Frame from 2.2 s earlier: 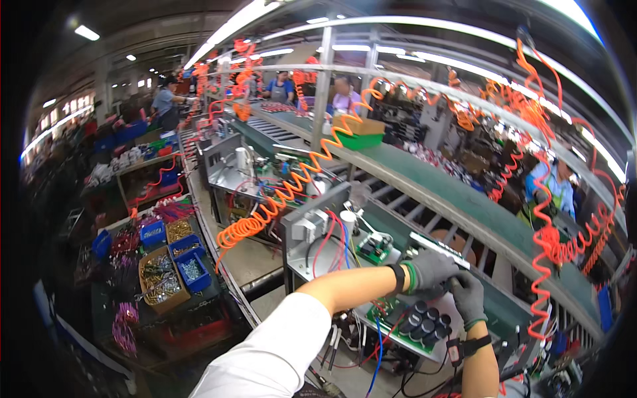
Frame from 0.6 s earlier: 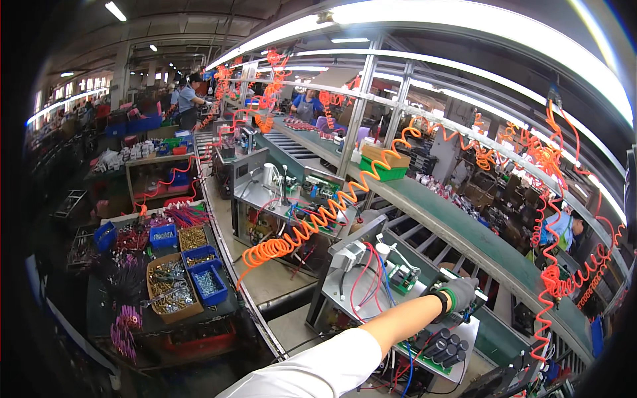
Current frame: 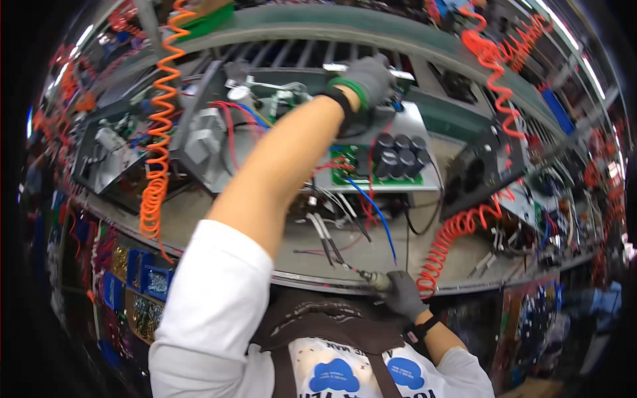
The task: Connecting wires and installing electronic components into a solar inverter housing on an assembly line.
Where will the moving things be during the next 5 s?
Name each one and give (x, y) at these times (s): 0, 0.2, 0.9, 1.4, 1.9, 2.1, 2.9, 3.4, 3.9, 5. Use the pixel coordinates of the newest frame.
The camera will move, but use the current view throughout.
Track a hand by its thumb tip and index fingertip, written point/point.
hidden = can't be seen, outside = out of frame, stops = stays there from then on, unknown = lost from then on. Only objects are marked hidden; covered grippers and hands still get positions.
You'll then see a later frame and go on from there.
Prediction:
pneumatic screwdriver with orange coiled hose: (386, 284) (397, 295) (446, 249) (440, 201) (433, 193) (432, 190) (432, 186) (427, 188) (430, 186) (430, 177)
left hand: (387, 90)/(387, 85) (390, 97)/(389, 91) (382, 97)/(384, 93) (384, 99)/(384, 96) (384, 100)/(383, 98) (384, 100)/(383, 98) (382, 106)/(384, 102) (384, 102)/(387, 98) (385, 109)/(388, 106) (383, 108)/(387, 105)
right hand: (380, 293)/(387, 277) (384, 303)/(396, 288) (421, 250)/(420, 244) (421, 200)/(410, 208) (413, 187)/(404, 197) (413, 184)/(404, 195) (414, 173)/(398, 186) (408, 184)/(391, 198) (410, 184)/(393, 197) (412, 170)/(396, 177)

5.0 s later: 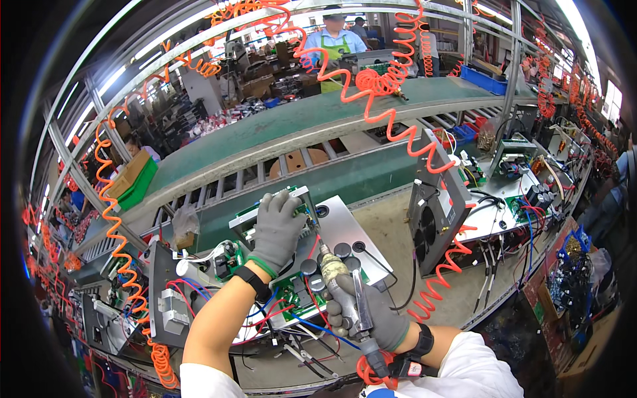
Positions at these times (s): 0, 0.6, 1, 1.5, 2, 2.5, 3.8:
pneumatic screwdriver with orange coiled hose: (346, 295) (352, 293) (350, 294) (349, 297) (345, 298) (375, 285) (407, 269)
left hand: (299, 224)/(302, 219) (296, 221)/(300, 214) (287, 224)/(288, 210) (290, 226)/(292, 217) (290, 225)/(292, 216) (292, 222)/(293, 214) (298, 224)/(306, 210)
right hand: (343, 278)/(331, 293) (345, 273)/(332, 290) (346, 275)/(332, 292) (347, 279)/(332, 296) (345, 279)/(328, 296) (381, 261)/(358, 282) (403, 260)/(394, 277)

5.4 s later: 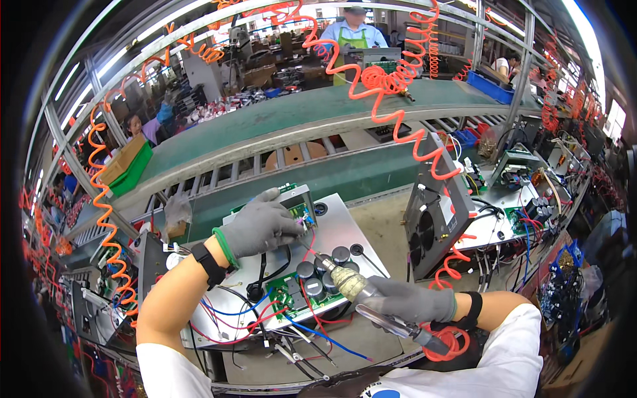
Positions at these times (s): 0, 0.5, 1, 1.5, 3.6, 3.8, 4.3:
pneumatic screwdriver with orange coiled hose: (372, 300) (374, 301) (373, 300) (371, 299) (361, 283) stops
left hand: (288, 244)/(300, 233) (292, 244)/(301, 233) (292, 246)/(300, 232) (291, 245)/(298, 237) (284, 207)/(285, 211) (285, 209)/(285, 209) (285, 204)/(285, 216)
right hand: (364, 304)/(360, 302) (365, 307)/(362, 301) (364, 309)/(363, 302) (361, 310)/(361, 296) (352, 299)/(351, 274) stops

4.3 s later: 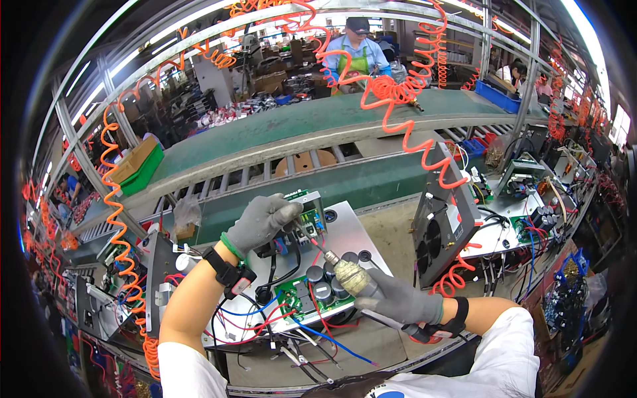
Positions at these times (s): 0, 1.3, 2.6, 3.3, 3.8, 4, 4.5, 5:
pneumatic screwdriver with orange coiled hose: (365, 289) (382, 298) (379, 291) (365, 299) (360, 300) stops
left hand: (298, 209)/(297, 221) (309, 228)/(308, 224) (306, 231)/(313, 227) (297, 230)/(296, 223) (293, 228)/(295, 221) (296, 226)/(297, 218) (299, 222)/(298, 202) (299, 224)/(299, 208)
right hand: (357, 307)/(357, 280) (376, 303)/(373, 297) (373, 286)/(369, 294) (361, 276)/(350, 301) (357, 278)/(344, 303) (356, 280)/(343, 303) (353, 276)/(344, 302) (352, 272)/(343, 298)

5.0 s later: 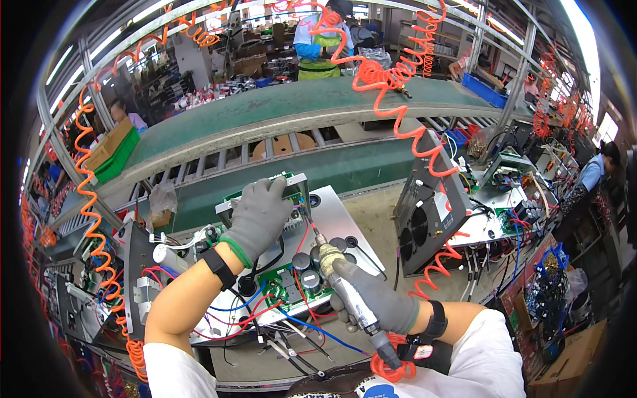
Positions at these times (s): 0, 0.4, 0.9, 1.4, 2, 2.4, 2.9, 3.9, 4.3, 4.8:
pneumatic screwdriver with orange coiled hose: (346, 288) (347, 287) (377, 311) (383, 322) (370, 323) (379, 345) (386, 351) (420, 306) hidden hidden
open metal inverter housing with circuit boards and wires: (252, 275) (252, 275) (252, 275) (252, 275) (252, 275) (252, 275) (252, 275) (252, 275) (253, 274) (280, 263)
left hand: (282, 209)/(282, 192) (282, 208)/(282, 189) (274, 217)/(275, 198) (294, 200)/(289, 188) (281, 198)/(284, 188) (272, 200)/(275, 195) (268, 194)/(268, 183) (241, 372)/(220, 358) (224, 341)/(191, 328) (243, 338)/(213, 317)
right hand: (341, 260)/(332, 288) (341, 258)/(329, 285) (373, 302)/(364, 313) (389, 340)/(378, 327) (386, 338)/(377, 321) (375, 355)/(369, 339) (382, 363)/(381, 345) (408, 308)/(411, 297) (381, 260)/(368, 257) (348, 233)/(344, 229)

